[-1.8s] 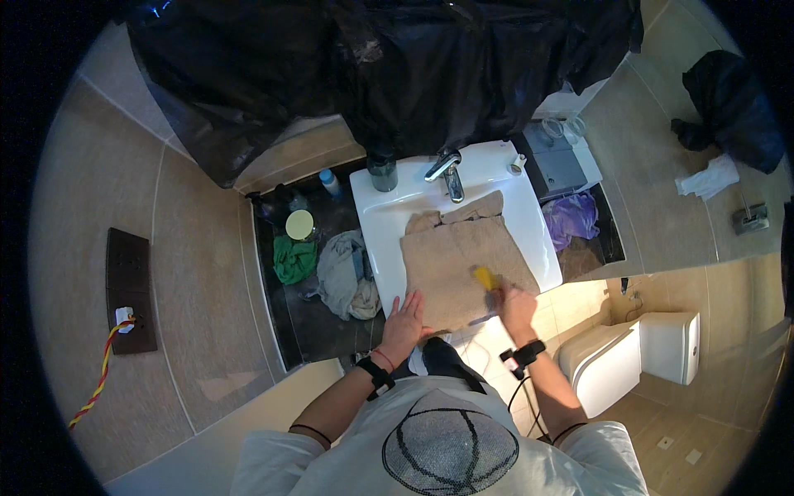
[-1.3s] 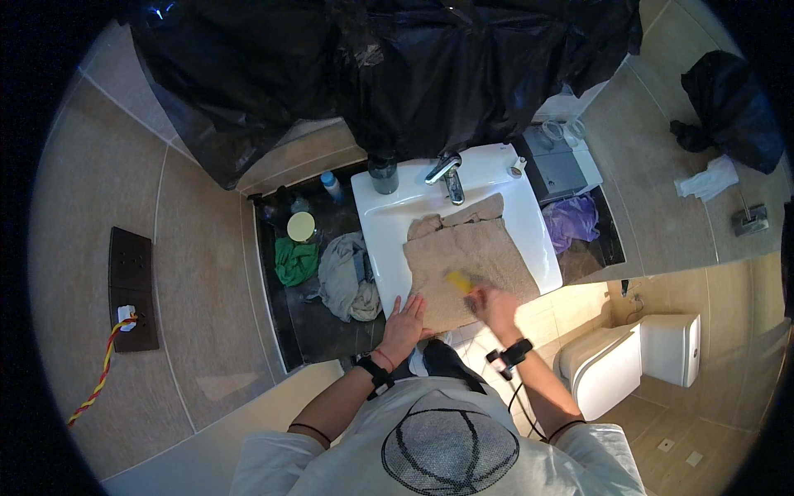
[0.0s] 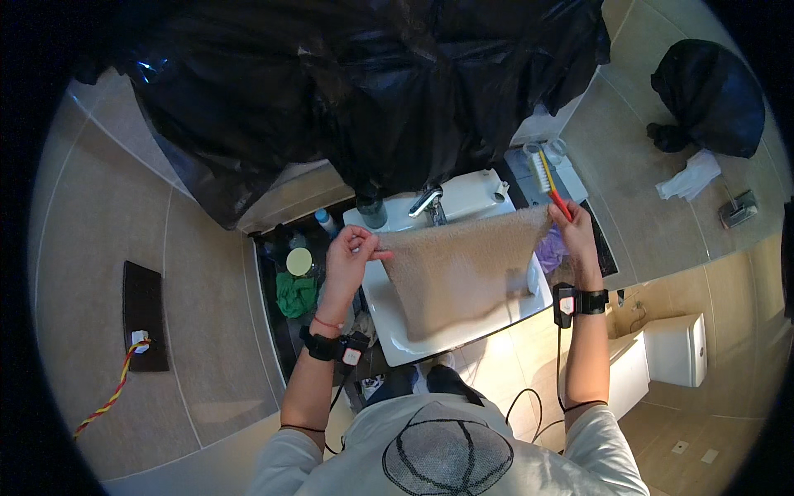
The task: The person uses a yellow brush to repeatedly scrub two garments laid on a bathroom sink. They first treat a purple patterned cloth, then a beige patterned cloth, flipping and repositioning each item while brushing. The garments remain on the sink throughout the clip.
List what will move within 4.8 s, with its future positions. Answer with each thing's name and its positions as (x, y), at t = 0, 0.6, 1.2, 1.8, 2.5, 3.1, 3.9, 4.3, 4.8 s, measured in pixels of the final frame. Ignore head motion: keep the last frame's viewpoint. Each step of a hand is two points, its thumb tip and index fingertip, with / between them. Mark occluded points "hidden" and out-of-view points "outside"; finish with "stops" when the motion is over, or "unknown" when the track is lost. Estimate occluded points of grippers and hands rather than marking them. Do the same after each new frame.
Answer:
yellow scrub brush with red handle: (551, 187) (529, 299) (457, 330) (502, 301) (434, 320) (458, 299) (506, 284) (487, 305) (470, 301)
beige towel with pink and dark squares: (462, 273) (457, 291) (459, 289) (453, 292) (460, 292) (461, 286) (457, 294) (455, 302) (454, 301)
left hand: (373, 237)/(372, 239) (411, 348)/(403, 349) (431, 352)/(422, 321) (433, 356)/(420, 322) (424, 355)/(411, 326) (422, 354)/(413, 327) (444, 339)/(431, 308) (434, 360)/(424, 334) (433, 354)/(426, 337)
right hand: (550, 207)/(550, 213) (535, 310)/(539, 309) (477, 339)/(472, 334) (505, 312)/(505, 309) (451, 325)/(451, 321) (462, 305)/(463, 305) (514, 290)/(516, 288) (494, 316)/(496, 313) (479, 310)/(480, 307)

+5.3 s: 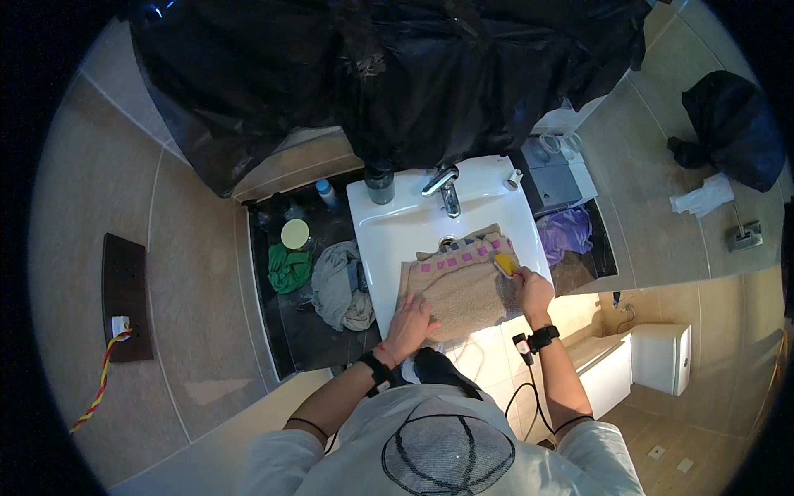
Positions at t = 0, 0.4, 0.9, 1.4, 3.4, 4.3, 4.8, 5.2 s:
yellow scrub brush with red handle: (510, 269) (524, 298) (465, 306) (497, 290) (527, 255) (525, 278) (457, 308) (504, 292)
left hand: (437, 330)/(428, 306) (437, 339)/(423, 308) (431, 340)/(418, 305) (431, 340)/(421, 308) (418, 288)/(410, 288) (413, 331)/(411, 326) (423, 348)/(434, 329) (415, 345)/(432, 333)
right hand: (517, 276)/(520, 273) (533, 307)/(535, 305) (477, 314)/(478, 311) (501, 304)/(500, 300) (528, 273)/(531, 279) (523, 298)/(529, 298) (475, 318)/(474, 309) (504, 306)/(503, 303)

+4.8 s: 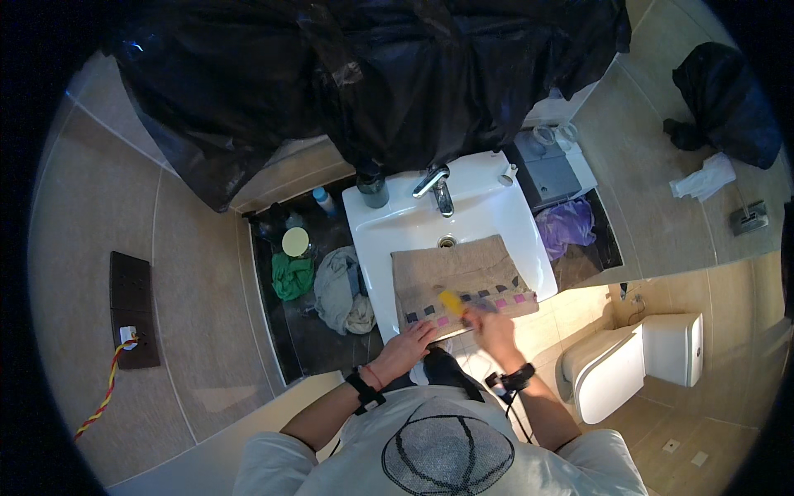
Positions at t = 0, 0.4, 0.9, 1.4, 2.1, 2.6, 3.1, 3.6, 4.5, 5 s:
yellow scrub brush with red handle: (458, 308) (504, 289) (454, 303) (432, 301) (518, 289) (506, 281) (529, 275) (512, 282) (602, 193) (492, 231)
beige towel with pink and dark squares: (460, 281) (449, 284) (451, 282) (447, 280) (450, 297) (447, 298) (451, 297) (461, 300) (578, 224) (581, 256)
left hand: (424, 348)/(435, 329) (417, 346)/(433, 333) (417, 344)/(433, 335) (417, 344)/(432, 334) (433, 341)/(438, 314) (429, 346)/(440, 320) (430, 346)/(441, 320) (430, 346)/(437, 319) (356, 304)/(348, 290) (294, 281)/(295, 280)
right hand: (476, 316)/(475, 308) (505, 303)/(504, 300) (473, 311)/(472, 306) (446, 308)/(444, 304) (523, 297)/(521, 293) (507, 292)/(508, 290) (532, 289)/(530, 285) (514, 301)/(524, 282) (593, 219)/(597, 203) (504, 248)/(504, 242)

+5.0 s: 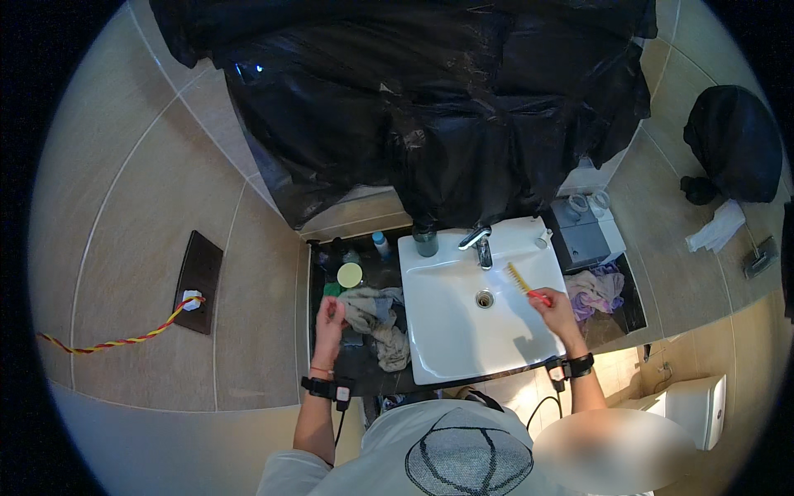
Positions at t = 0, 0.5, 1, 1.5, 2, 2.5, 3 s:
yellow scrub brush with red handle: (524, 285) (437, 262) (528, 210) (658, 212) (602, 233) (516, 275) (552, 249)
grey towel with blue band: (368, 309) (393, 285) (467, 303) (514, 283) (526, 293) (490, 311) (479, 296)
left hand: (344, 304)/(344, 304) (349, 257)/(354, 252) (452, 340)/(438, 308) (426, 302)/(426, 290) (495, 300)/(485, 273) (484, 292)/(486, 285) (433, 292)/(429, 279)
right hand: (532, 301)/(534, 296) (429, 298)/(443, 288) (490, 245)/(517, 256) (605, 217)/(625, 244) (561, 257)/(575, 265) (501, 306)/(511, 289) (543, 275)/(548, 274)

